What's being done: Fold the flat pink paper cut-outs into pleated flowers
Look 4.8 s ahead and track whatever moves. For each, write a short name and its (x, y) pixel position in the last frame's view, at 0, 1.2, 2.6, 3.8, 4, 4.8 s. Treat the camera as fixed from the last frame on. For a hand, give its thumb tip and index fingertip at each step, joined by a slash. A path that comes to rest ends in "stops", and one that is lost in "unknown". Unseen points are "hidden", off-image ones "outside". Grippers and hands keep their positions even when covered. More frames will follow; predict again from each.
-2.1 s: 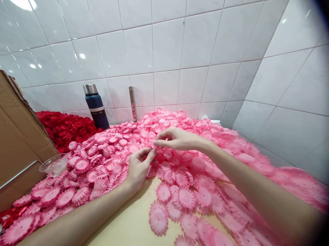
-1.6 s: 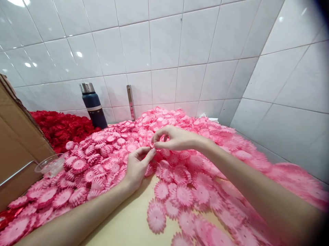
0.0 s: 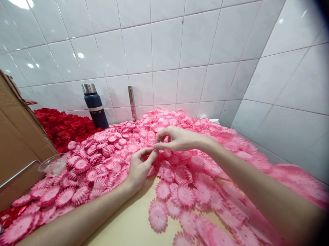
left hand: (159, 152)/(160, 151) (159, 153)/(161, 153) (156, 150)/(157, 154) (155, 148)/(154, 160) (153, 147)/(150, 164) (161, 152)/(159, 156)
right hand: (157, 148)/(159, 151) (157, 150)/(161, 152) (164, 146)/(168, 149) (156, 152)/(153, 150) (155, 157)/(150, 152) (165, 121)/(167, 116)

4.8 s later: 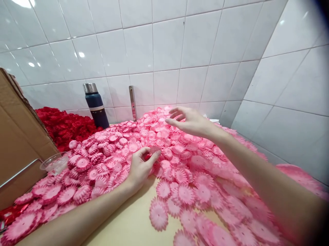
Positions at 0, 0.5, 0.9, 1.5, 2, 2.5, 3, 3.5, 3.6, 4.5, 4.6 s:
small stack of pink paper cut-outs: (155, 150) (152, 152) (155, 151) (153, 149) (158, 151) (155, 152) (163, 166) hidden hidden hidden hidden
pink paper cut-out: hidden hidden hidden (159, 137) (163, 129) hidden hidden hidden hidden hidden hidden
left hand: (162, 151)/(160, 155) (157, 149)/(156, 160) (160, 150)/(158, 161) (155, 146)/(155, 158) (162, 152)/(160, 157) (158, 149)/(157, 160) (167, 160)/(166, 168) (162, 158)/(176, 149) (154, 147)/(162, 141) (119, 145)/(124, 135) (120, 148)/(126, 138)
right hand: (166, 121)/(168, 116) (155, 155)/(153, 154) (161, 148)/(159, 152) (159, 135)/(159, 138) (169, 129)/(168, 127) (159, 155)/(157, 156) (170, 121)/(167, 124) (168, 123)/(166, 118) (162, 124)/(160, 119) (135, 145)/(130, 138) (131, 150)/(129, 148)

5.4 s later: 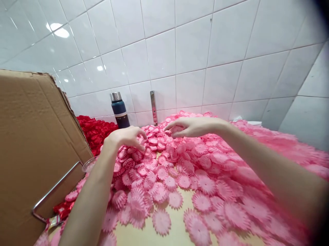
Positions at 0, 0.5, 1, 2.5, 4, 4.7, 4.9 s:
thick stack of pink pleated cut-outs: hidden (179, 127) (190, 132) (180, 169) (173, 167) stops
left hand: (147, 150)/(148, 140) (179, 132)/(178, 133) (187, 138)/(185, 140) (184, 179)/(175, 162) (175, 169)/(175, 174) stops
right hand: (173, 139)/(164, 134) (186, 131)/(174, 121) (201, 129)/(185, 121) (197, 175)/(179, 161) (184, 175)/(181, 171) (178, 173)/(181, 172) (179, 174)/(178, 173)

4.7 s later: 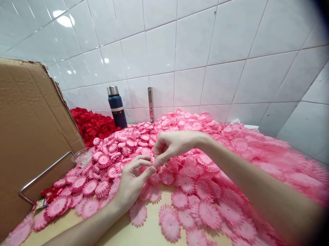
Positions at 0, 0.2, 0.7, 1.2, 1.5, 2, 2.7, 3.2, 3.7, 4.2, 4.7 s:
thick stack of pink pleated cut-outs: (154, 164) (154, 164) (154, 163) (153, 162) (152, 163) (151, 162) (153, 163) (153, 163) (151, 160) (147, 159) (145, 161)
left hand: (155, 168)/(156, 170) (156, 167)/(156, 170) (155, 165)/(156, 170) (155, 164)/(156, 169) (153, 163)/(154, 169) (152, 162)/(155, 170) (152, 163)/(155, 170) (156, 166)/(156, 169) (152, 163)/(149, 174) (149, 161)/(145, 174) (147, 162)/(151, 172)
right hand: (155, 169)/(161, 169) (157, 170)/(159, 169) (157, 169)/(157, 169) (156, 169)/(161, 168) (155, 171)/(160, 168) (154, 171)/(159, 168) (156, 168)/(158, 169) (158, 169)/(159, 169) (160, 159)/(162, 159) (159, 154)/(163, 153) (158, 162)/(155, 164)

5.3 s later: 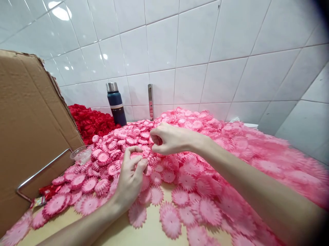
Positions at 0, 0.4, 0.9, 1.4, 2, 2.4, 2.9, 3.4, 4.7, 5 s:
thick stack of pink pleated cut-outs: (144, 160) (145, 160) (149, 155) (147, 158) (144, 162) (145, 164) (149, 160) (147, 161) (150, 159) (150, 160)
left hand: (144, 158)/(144, 175) (145, 157)/(147, 172) (150, 158)/(156, 171) (149, 160)/(150, 176) (146, 165)/(149, 184) (151, 165)/(148, 161) (154, 161)/(154, 167) (152, 160)/(149, 172) (157, 163)/(154, 163) (154, 160)/(147, 174)
right hand: (157, 148)/(162, 148) (168, 140)/(168, 142) (155, 161)/(157, 158) (159, 148)/(164, 148) (180, 125)/(186, 127) (165, 144)/(164, 140) (154, 159)/(154, 158) (156, 166)/(150, 161) (158, 159)/(159, 161) (159, 161)/(156, 163)

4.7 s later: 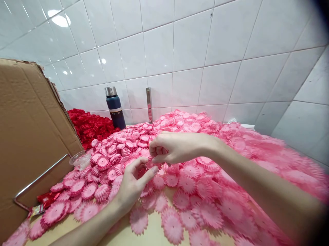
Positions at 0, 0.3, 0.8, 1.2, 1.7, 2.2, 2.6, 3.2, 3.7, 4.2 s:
thick stack of pink pleated cut-outs: (150, 163) (151, 164) (153, 166) (151, 166) (151, 167) (156, 173) (149, 168) (157, 178) (159, 177) (163, 177)
left hand: (157, 167)/(155, 167) (155, 164)/(148, 179) (159, 168)/(158, 173) (153, 165)/(149, 180) (155, 165)/(149, 180) (162, 173)/(156, 183) (152, 163)/(148, 177) (159, 173)/(157, 188) (161, 175)/(159, 188) (163, 175)/(159, 184)
right hand: (158, 162)/(160, 164) (159, 165)/(157, 166) (161, 162)/(154, 166) (158, 166)/(154, 167) (163, 168)/(161, 174) (168, 133)/(170, 136) (161, 117)/(170, 130) (169, 156)/(200, 184) (160, 180)/(157, 183) (166, 168)/(167, 175)

